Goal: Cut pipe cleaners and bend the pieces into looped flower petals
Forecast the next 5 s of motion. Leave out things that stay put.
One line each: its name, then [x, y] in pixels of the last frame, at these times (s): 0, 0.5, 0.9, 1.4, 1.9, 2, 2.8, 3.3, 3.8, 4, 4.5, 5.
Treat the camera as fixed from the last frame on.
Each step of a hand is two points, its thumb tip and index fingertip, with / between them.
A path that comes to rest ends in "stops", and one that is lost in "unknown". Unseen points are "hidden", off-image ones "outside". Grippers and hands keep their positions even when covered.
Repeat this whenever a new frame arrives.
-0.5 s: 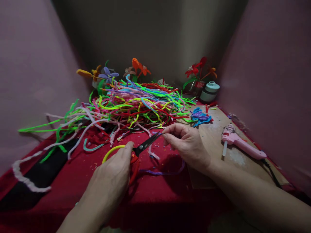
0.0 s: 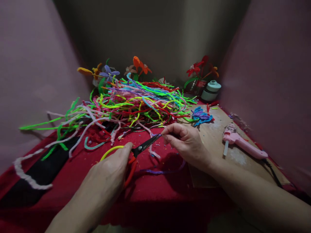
red and yellow handled scissors: [134, 153] [130, 157] [126, 162] [128, 163] [129, 161] [130, 161] [132, 160] [131, 162] [130, 165] stops
right hand: [165, 136]/[163, 137] [162, 141]/[161, 146] [164, 143]/[159, 150] [161, 145]/[159, 149] [159, 146]/[158, 146] [159, 146]/[158, 146] [161, 147]/[163, 147] [161, 148]/[161, 148] [159, 150]/[161, 150] stops

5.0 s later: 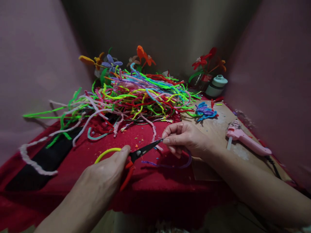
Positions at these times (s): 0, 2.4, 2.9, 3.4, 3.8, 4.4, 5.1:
red and yellow handled scissors: [133, 156] [131, 153] [131, 153] [134, 157] [132, 158] [132, 156] [123, 156]
left hand: [121, 166]/[128, 149] [118, 164]/[127, 150] [125, 162]/[128, 150] [129, 166]/[134, 155] [124, 167]/[130, 155] [124, 165]/[129, 156] [137, 158]/[136, 152]
right hand: [163, 142]/[165, 143] [166, 138]/[167, 139] [164, 137]/[161, 132] [163, 138]/[156, 143] [161, 141]/[157, 147] [163, 138]/[159, 142] [169, 134]/[167, 136]

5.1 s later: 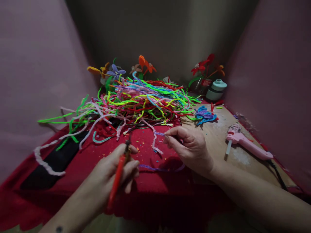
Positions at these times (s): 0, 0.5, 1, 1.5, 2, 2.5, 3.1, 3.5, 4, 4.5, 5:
red and yellow handled scissors: [124, 159] [134, 156] [131, 148] [156, 129] [139, 124] stops
purple pipe cleaner: [182, 167] [181, 168] [181, 164] [187, 152] [187, 151] [165, 122] [180, 124] [184, 121] [166, 132] [161, 118] [149, 114]
left hand: [137, 160]/[137, 154] [128, 165]/[133, 155] [126, 157]/[131, 148] [155, 129]/[157, 125] [167, 117]/[169, 122] [152, 86]/[148, 90] [176, 127]/[182, 113] [178, 123]/[183, 120] [152, 102]/[158, 106] [167, 114]/[171, 116] [153, 102]/[154, 106]
right hand: [168, 138]/[166, 139] [165, 143]/[163, 142] [169, 133]/[169, 135] [174, 120]/[174, 120] [171, 123]/[172, 128] [169, 128]/[164, 132] [189, 103]/[194, 102] [188, 107]/[193, 105] [172, 118]/[172, 118] [161, 124]/[161, 126] [150, 128]/[155, 132]

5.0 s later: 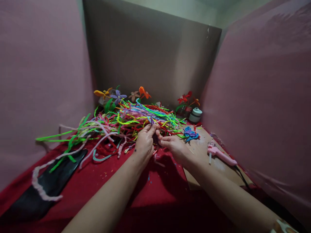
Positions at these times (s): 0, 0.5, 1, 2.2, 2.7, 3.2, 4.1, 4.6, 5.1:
purple pipe cleaner: [155, 133] [154, 136] [157, 136] [168, 127] [169, 127] [167, 127] [168, 132] stops
left hand: [159, 124]/[157, 127] [157, 123]/[157, 125] [159, 122]/[159, 125] [172, 133]/[171, 135] [173, 133]/[172, 137] [172, 134]/[169, 135] [171, 136]/[167, 136] stops
right hand: [157, 143]/[159, 146] [163, 144]/[160, 148] [162, 145]/[163, 146] [170, 137]/[169, 138] [170, 139]/[170, 141] [170, 140]/[167, 143] stops

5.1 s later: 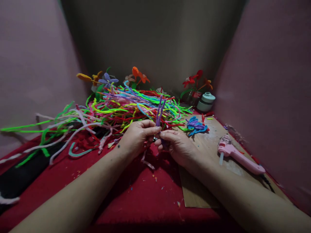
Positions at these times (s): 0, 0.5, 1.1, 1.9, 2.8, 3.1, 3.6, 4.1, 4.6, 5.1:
purple pipe cleaner: [158, 122] [161, 128] [155, 139] [161, 126] [160, 123] [162, 125] [162, 137] [163, 132] [164, 140] [161, 140]
left hand: [163, 129]/[156, 131] [158, 131]/[162, 133] [157, 141]/[151, 146] [163, 132]/[156, 140] [159, 130]/[156, 131] [160, 132]/[156, 136] [159, 130]/[155, 136] [158, 129]/[160, 131] [164, 132]/[160, 132] [160, 130]/[156, 135]
right hand: [160, 135]/[158, 137] [161, 135]/[163, 140] [162, 144]/[159, 149] [162, 138]/[163, 147] [160, 133]/[161, 140] [167, 129]/[163, 125] [162, 132]/[160, 138] [162, 133]/[161, 139] [160, 135]/[160, 142] [156, 139]/[157, 148]

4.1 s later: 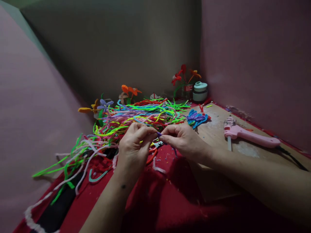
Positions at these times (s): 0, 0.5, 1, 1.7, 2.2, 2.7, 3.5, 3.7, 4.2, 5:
purple pipe cleaner: [160, 136] [163, 144] [162, 144] [162, 146] [164, 150] [165, 154] [172, 135] [170, 137] [170, 138] [169, 131]
left hand: [155, 135]/[158, 136] [161, 137]/[157, 137] [158, 135]/[156, 140] [158, 133]/[157, 138] [157, 134]/[156, 141] [161, 136]/[160, 140] [175, 141]/[172, 146] [178, 144]/[174, 144] [177, 148]/[173, 150] [169, 144]/[177, 144]
right hand: [160, 138]/[161, 143] [158, 140]/[160, 146] [157, 145]/[160, 153] [157, 147]/[158, 152] [158, 147]/[158, 152] [159, 147]/[158, 152] [167, 126]/[169, 127] [167, 126]/[169, 127] [167, 128]/[168, 128] [167, 130]/[170, 129]

